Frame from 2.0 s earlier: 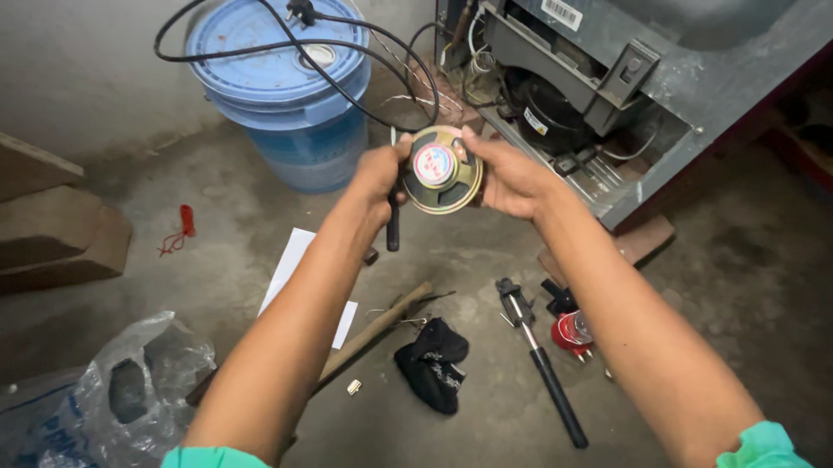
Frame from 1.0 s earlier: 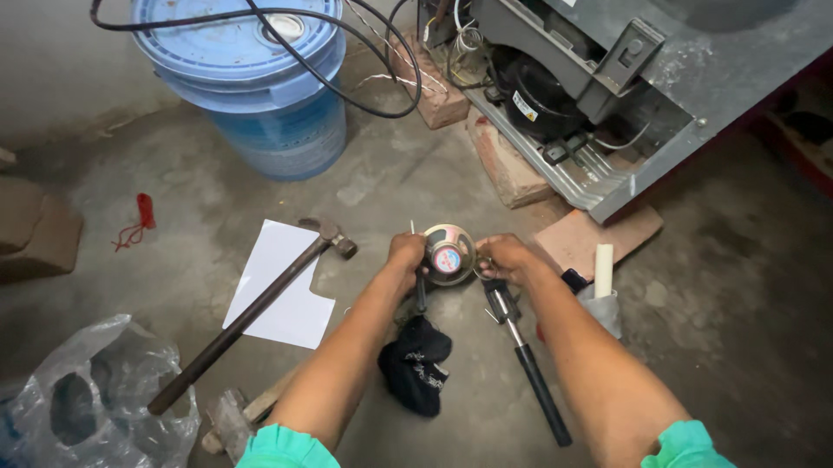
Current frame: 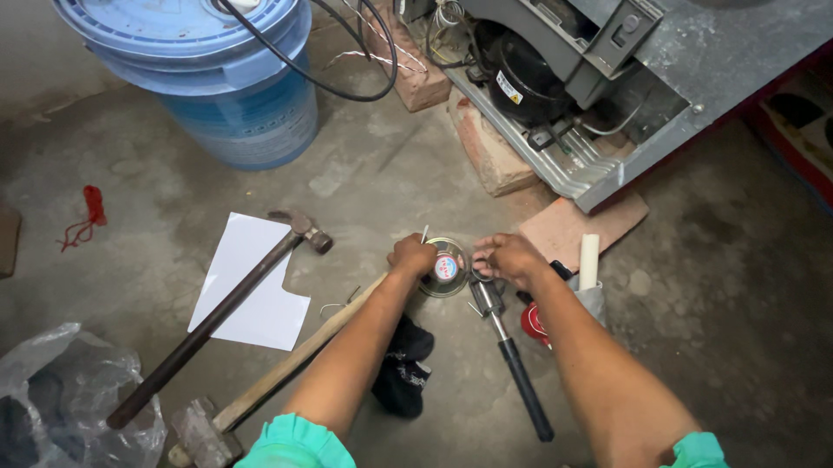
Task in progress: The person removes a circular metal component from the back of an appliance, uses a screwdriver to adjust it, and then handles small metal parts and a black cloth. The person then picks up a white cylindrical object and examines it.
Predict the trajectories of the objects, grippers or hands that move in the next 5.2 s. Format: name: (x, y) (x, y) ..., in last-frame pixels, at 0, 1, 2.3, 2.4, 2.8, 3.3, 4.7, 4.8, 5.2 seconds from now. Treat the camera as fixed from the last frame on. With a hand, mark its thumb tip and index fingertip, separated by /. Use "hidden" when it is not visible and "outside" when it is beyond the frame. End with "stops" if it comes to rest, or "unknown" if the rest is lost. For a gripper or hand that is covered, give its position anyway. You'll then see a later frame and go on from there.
black-handled screwdriver: (420, 254) hidden (417, 313) stops
sledgehammer with light wooden handle: (286, 368) (286, 368) (286, 368) (294, 369) (291, 331) (218, 329) (239, 295) (247, 278) (308, 219)
left hand: (428, 248)/(427, 240) (427, 270)/(434, 254) (309, 297)/(310, 289) (339, 301)/(332, 296) (338, 290)/(331, 278) (244, 261)/(227, 242) (257, 251)/(234, 224) (273, 232)/(240, 197) (336, 188)/(304, 164)
right hand: (490, 263)/(477, 248) (476, 253)/(471, 245) (441, 258)/(437, 240) (434, 261)/(424, 241) (398, 277)/(385, 259) (390, 368)/(367, 350) (359, 293)/(358, 284) (349, 285)/(364, 292) (347, 216)/(316, 255)

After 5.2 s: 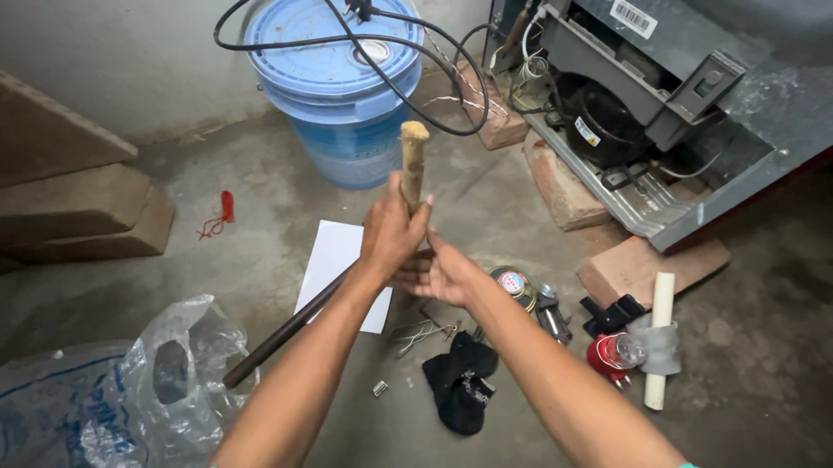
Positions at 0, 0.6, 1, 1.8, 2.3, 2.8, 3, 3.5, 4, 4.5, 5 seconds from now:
sledgehammer with light wooden handle: (411, 214) (328, 225) (331, 223) (315, 225) (281, 278) (311, 274) (321, 262) (314, 273) (304, 298) stops
bent piece of white wire: (418, 335) (418, 335) (418, 335) (418, 335) (418, 335) (418, 335) (418, 335) (418, 335) (419, 326) (429, 295) (424, 269)
left hand: (428, 197)/(404, 176) (323, 193)/(278, 185) (333, 197)/(258, 193) (360, 259)/(365, 255) (361, 279)/(345, 273) (348, 258)/(327, 279) (347, 254)/(330, 256) (325, 264)/(318, 260) (410, 331)/(407, 315) (413, 308)/(417, 299) (437, 325)/(432, 316)
right hand: (429, 226)/(398, 258) (411, 283)/(419, 271) (387, 289)/(406, 261) (403, 308)/(402, 260) (412, 308)/(412, 256) (418, 308)/(415, 268) (423, 305)/(420, 269) (432, 300)/(428, 268) (447, 328)/(438, 309) (475, 338)/(468, 335) (464, 332)/(463, 319)

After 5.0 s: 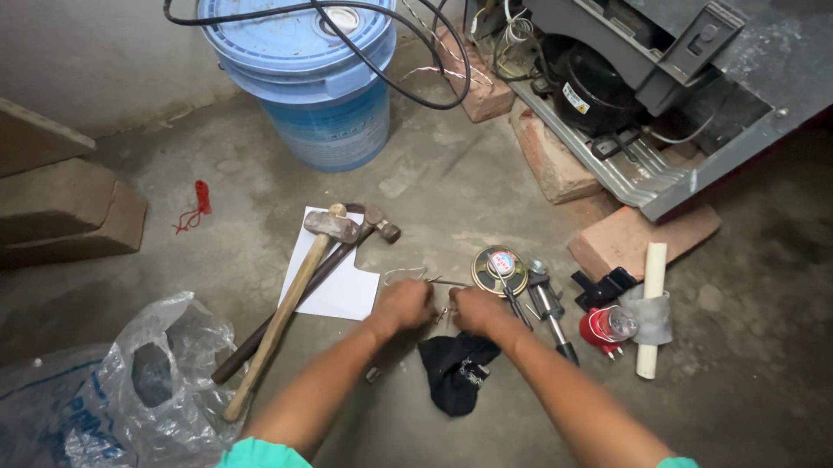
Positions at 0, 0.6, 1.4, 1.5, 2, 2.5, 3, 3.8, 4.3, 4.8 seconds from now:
small brass bolt: (442, 312) (452, 259) (478, 118) (497, 90) (528, 63) (538, 31) (550, 12) (550, 19) (551, 21) (547, 29)
small silver nut: hidden hidden (490, 120) (508, 95) (524, 72) (551, 33) (575, 1) (566, 13) stops
left hand: (431, 312)/(425, 302) (407, 306)/(406, 303) (465, 116)/(471, 110) (483, 87)/(491, 78) (520, 57)/(521, 26) (522, 8)/(524, 15) (536, 0)/outside (545, 20)/outside (546, 35)/outside (536, 22)/(539, 12)
right hand: (458, 317)/(457, 303) (454, 311)/(444, 304) (507, 127)/(487, 112) (527, 103)/(506, 83) (538, 76)/(525, 52) (566, 45)/(557, 5) (590, 23)/outside (582, 33)/outside stops

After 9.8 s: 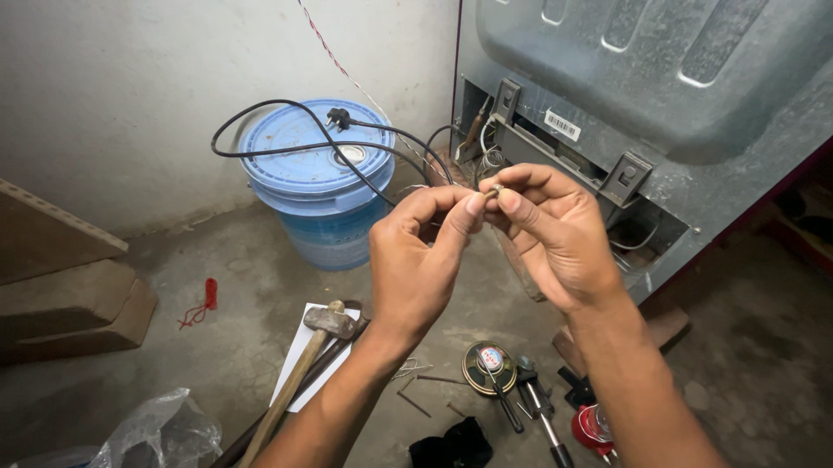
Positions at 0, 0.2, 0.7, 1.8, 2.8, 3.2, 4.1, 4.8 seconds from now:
black sock: (452, 447) (452, 447) (452, 447) (452, 447) (452, 447) (452, 447) (459, 299) (485, 299)
small silver nut: (498, 190) (499, 191) (512, 186) (491, 201) hidden hidden (509, 245) (535, 223)
left hand: (475, 199)/(479, 201) (474, 200)/(481, 197) (473, 202)/(474, 188) (471, 206)/(473, 185) (447, 371)/(447, 365) (449, 384)/(452, 369) (446, 237)/(432, 246) (514, 237)/(518, 204)
right hand: (513, 197)/(503, 178) (513, 198)/(499, 178) (529, 189)/(514, 171) (496, 210)/(487, 184) (479, 275)/(478, 264) (484, 272)/(482, 261) (523, 251)/(516, 234) (539, 224)/(535, 213)

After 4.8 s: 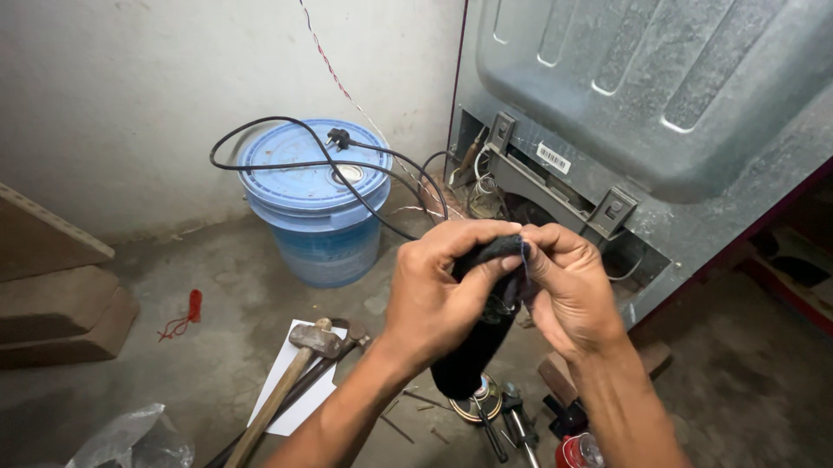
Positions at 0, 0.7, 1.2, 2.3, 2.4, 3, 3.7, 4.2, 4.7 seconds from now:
black sock: (479, 319) (483, 278) (474, 305) (479, 297) (478, 292) (493, 318) (492, 313) (487, 331) (433, 425)
small silver nut: (526, 250) (509, 238) (509, 241) (507, 237) (502, 241) (506, 239) (510, 237) (497, 253) (495, 267)
left hand: (506, 262)/(511, 230) (492, 250)/(487, 232) (480, 227)/(477, 212) (492, 242)/(488, 216) (483, 237)/(482, 216) (496, 237)/(494, 219) (497, 233)/(492, 224) (485, 254)/(482, 242) (485, 391)/(485, 379)
right hand: (529, 251)/(526, 240) (519, 248)/(510, 233) (524, 241)/(515, 224) (519, 247)/(515, 231) (516, 252)/(510, 235) (525, 246)/(517, 238) (522, 253)/(519, 244) (509, 262)/(505, 250) (506, 264)/(497, 259)

